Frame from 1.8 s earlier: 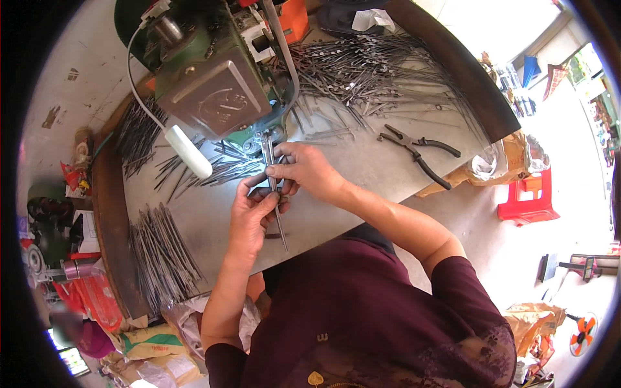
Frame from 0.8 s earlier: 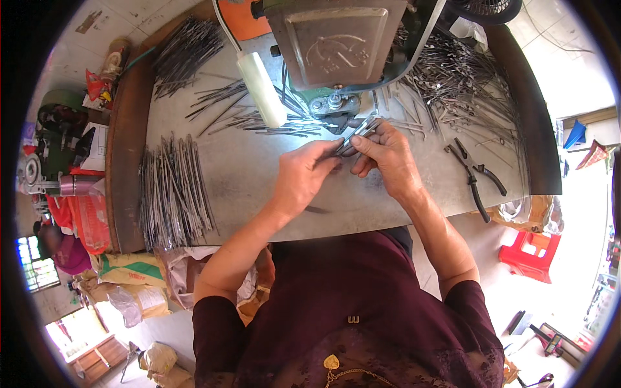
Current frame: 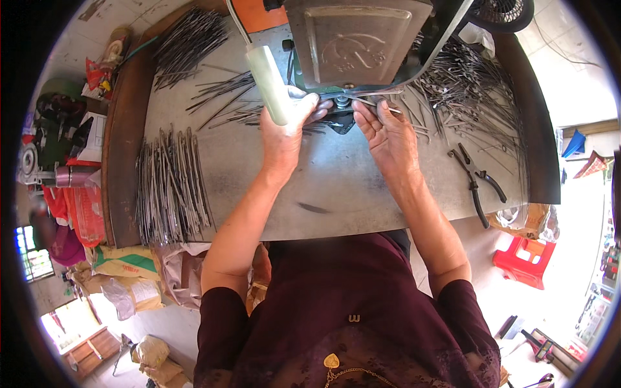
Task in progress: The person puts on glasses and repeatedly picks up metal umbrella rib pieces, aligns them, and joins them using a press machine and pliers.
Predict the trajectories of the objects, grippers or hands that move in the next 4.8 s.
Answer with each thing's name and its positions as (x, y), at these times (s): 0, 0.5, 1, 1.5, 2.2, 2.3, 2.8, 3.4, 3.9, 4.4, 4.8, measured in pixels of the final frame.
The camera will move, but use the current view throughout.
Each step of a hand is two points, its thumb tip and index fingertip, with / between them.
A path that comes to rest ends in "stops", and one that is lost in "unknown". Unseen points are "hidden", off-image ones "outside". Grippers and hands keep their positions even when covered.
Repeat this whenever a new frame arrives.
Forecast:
hinged metal umbrella rib assembly: (338, 98) (334, 98) (336, 96) (322, 109) (325, 151) (321, 157) (320, 154) (325, 153) (317, 154) (344, 161) (345, 154)
thin wire rib with connector: hidden hidden hidden hidden (378, 151) (373, 171) (364, 168) (361, 167) (373, 156) (376, 173) (376, 166)
left hand: (315, 97)/(308, 96) (309, 100)/(303, 99) (314, 94)/(310, 93) (290, 94)/(292, 92) (334, 113)/(331, 108) (334, 108)/(333, 104) (336, 102)/(336, 97) (337, 101)/(337, 99) (338, 100)/(338, 99) (344, 114)/(339, 113) (343, 105)/(336, 102)
right hand: (385, 102)/(376, 100) (382, 106)/(375, 105) (388, 96)/(373, 100) (409, 115)/(400, 114) (371, 135)/(374, 122) (352, 131)/(354, 129) (350, 111)/(348, 113) (351, 109)/(347, 108) (351, 106)/(350, 108) (357, 122)/(350, 124) (353, 110)/(347, 112)

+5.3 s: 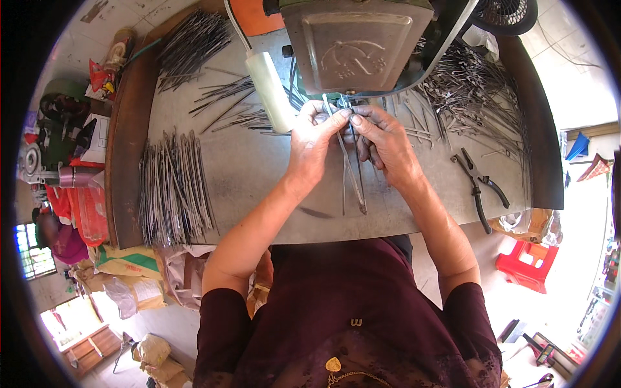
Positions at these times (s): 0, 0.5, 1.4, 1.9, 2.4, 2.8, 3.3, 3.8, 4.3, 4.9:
hinged metal umbrella rib assembly: (348, 158) (349, 157) (342, 158) (343, 162) (276, 148) hidden hidden hidden hidden hidden
short metal strut: hidden hidden hidden hidden hidden (393, 150) (391, 159) (403, 151) (355, 113) (352, 113)
slim metal rib piece: hidden hidden hidden hidden hidden hidden (301, 133) (312, 130) (336, 105) (335, 106)
left hand: (345, 113)/(336, 110) (346, 113)/(341, 109) (341, 108)/(335, 105) (346, 108)/(344, 112) (280, 123)/(277, 110) (286, 156)/(284, 142) (304, 145)/(306, 137) (311, 141)/(309, 132) (337, 111)/(339, 99) (334, 110)/(336, 102)
right hand: (357, 119)/(348, 117) (358, 119)/(350, 118) (358, 114)/(350, 115) (361, 116)/(354, 122) (333, 151)/(332, 133) (412, 153)/(413, 151) (395, 163)/(401, 161) (397, 157)/(403, 151) (360, 125)/(358, 117) (359, 129)/(356, 118)

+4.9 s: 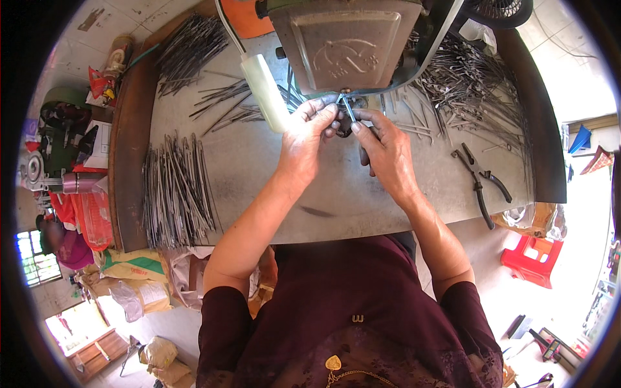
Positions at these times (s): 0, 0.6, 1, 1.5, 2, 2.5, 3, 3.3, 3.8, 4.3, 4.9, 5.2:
short metal strut: (350, 112) (348, 112) (349, 112) (350, 112) (350, 112) (345, 116) (347, 114) (349, 113) (349, 112) (352, 117) (367, 139) (362, 143)
slim metal rib piece: (333, 105) (333, 105) (334, 106) (335, 105) (336, 105) (332, 108) (334, 106) (335, 105) (335, 105) (331, 103) (346, 131) (350, 134)
right hand: (357, 127)/(354, 116) (354, 129)/(352, 116) (357, 130)/(354, 118) (357, 131)/(355, 117) (357, 131)/(354, 117) (355, 130)/(351, 123) (353, 131)/(352, 117) (354, 130)/(353, 117) (354, 130)/(353, 116) (358, 130)/(353, 126) (390, 142)/(387, 139) (380, 199)/(360, 158)

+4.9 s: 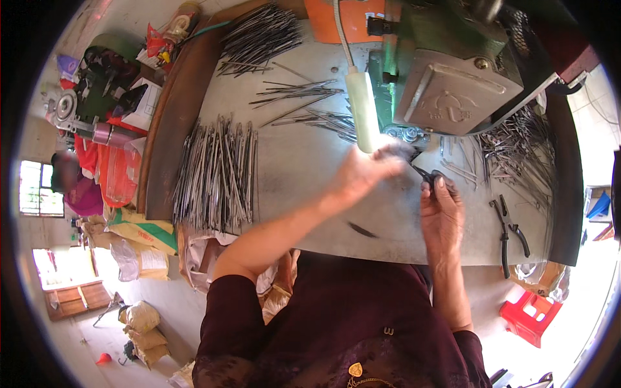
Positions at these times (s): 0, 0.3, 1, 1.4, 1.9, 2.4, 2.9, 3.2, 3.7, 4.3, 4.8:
short metal strut: (423, 174) (419, 176) (409, 182) (411, 180) (415, 171) (416, 166) (413, 162) (412, 163) (412, 163) (411, 163) (411, 168)
slim metal rib piece: (406, 161) (410, 165) (419, 176) (420, 177) (425, 167) (428, 159) stops
long metal umbrella rib: hidden (300, 81) (370, 203) (374, 208) (369, 204) (378, 189) (375, 191) (374, 191) (375, 192) (381, 187) (391, 188)
left hand: (402, 160)/(407, 150) (320, 86)/(318, 78) (397, 161)/(397, 148) (404, 169)/(405, 153) (402, 164)/(402, 154) (405, 140)/(403, 135) (404, 139)/(403, 131) (403, 139)/(403, 131) (404, 139)/(405, 130) (398, 143)/(398, 134) (402, 142)/(399, 140)
right hand: (443, 181)/(441, 178) (423, 232)/(419, 192) (416, 164)/(406, 165) (417, 163)/(407, 169) (426, 148)/(419, 152) (421, 146)/(416, 149) (418, 145)/(412, 149) (419, 144)/(412, 148) (419, 145)/(411, 146) (415, 145)/(408, 146) (412, 156)/(411, 161)

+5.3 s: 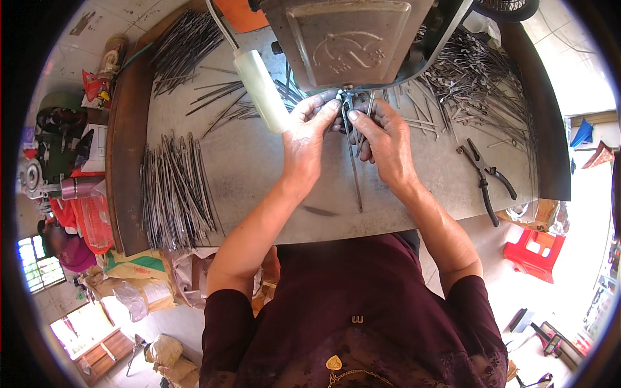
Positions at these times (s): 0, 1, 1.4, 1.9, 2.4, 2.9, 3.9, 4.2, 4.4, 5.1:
short metal strut: (350, 121) (347, 124) (349, 124) (349, 130) (350, 119) (353, 127) (375, 99) stops
slim metal rib piece: (368, 119) (364, 119) (366, 119) (365, 122) (360, 118) (364, 129) (375, 91) (374, 92) hidden hidden
long metal umbrella rib: (352, 157) (349, 161) (351, 160) (316, 161) (344, 156) (338, 157) (325, 96) (322, 94) (324, 95) (327, 99)
left hand: (335, 105)/(334, 96) (335, 105)/(335, 96) (336, 105)/(337, 96) (338, 102)/(334, 98) (346, 146)/(342, 127) (339, 156)/(339, 130) (309, 98)/(306, 98) (306, 96)/(306, 96) (309, 97)/(308, 96) (310, 103)/(308, 102)
right hand: (355, 115)/(353, 119) (352, 120)/(351, 122) (354, 120)/(352, 119) (357, 115)/(353, 119) (358, 119)/(351, 121) (360, 132)/(356, 127) (389, 102)/(382, 97) (394, 100)/(385, 98) stops

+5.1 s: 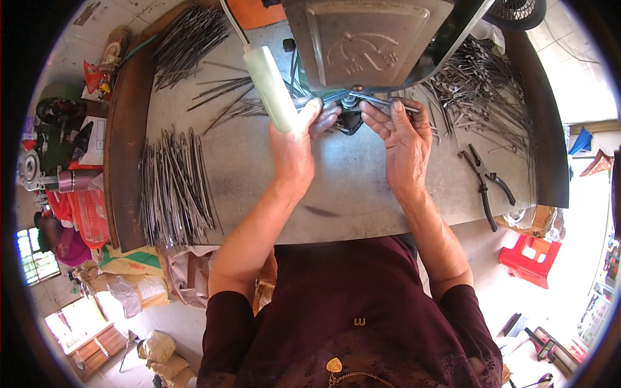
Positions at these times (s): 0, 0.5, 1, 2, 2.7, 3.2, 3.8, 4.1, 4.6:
long metal umbrella rib: (332, 98) (340, 90) (323, 104) (322, 155) (319, 152) (321, 153) stops
thin wire rib with connector: hidden hidden hidden (510, 99) (374, 169) (376, 168) (375, 172) (372, 173) (384, 170)
left hand: (315, 101)/(312, 100) (318, 92)/(306, 86) (283, 93)/(291, 92) (323, 105)/(321, 101) (337, 102)/(337, 94) (342, 102)/(342, 95) (341, 101)/(340, 100) stops
right hand: (402, 103)/(394, 100) (408, 90)/(395, 93) (415, 109)/(406, 104) (507, 107)/(504, 99) (356, 104)/(354, 106) (357, 105)/(354, 107) (355, 104)/(352, 107) (353, 105)/(349, 109) (355, 102)/(353, 103)

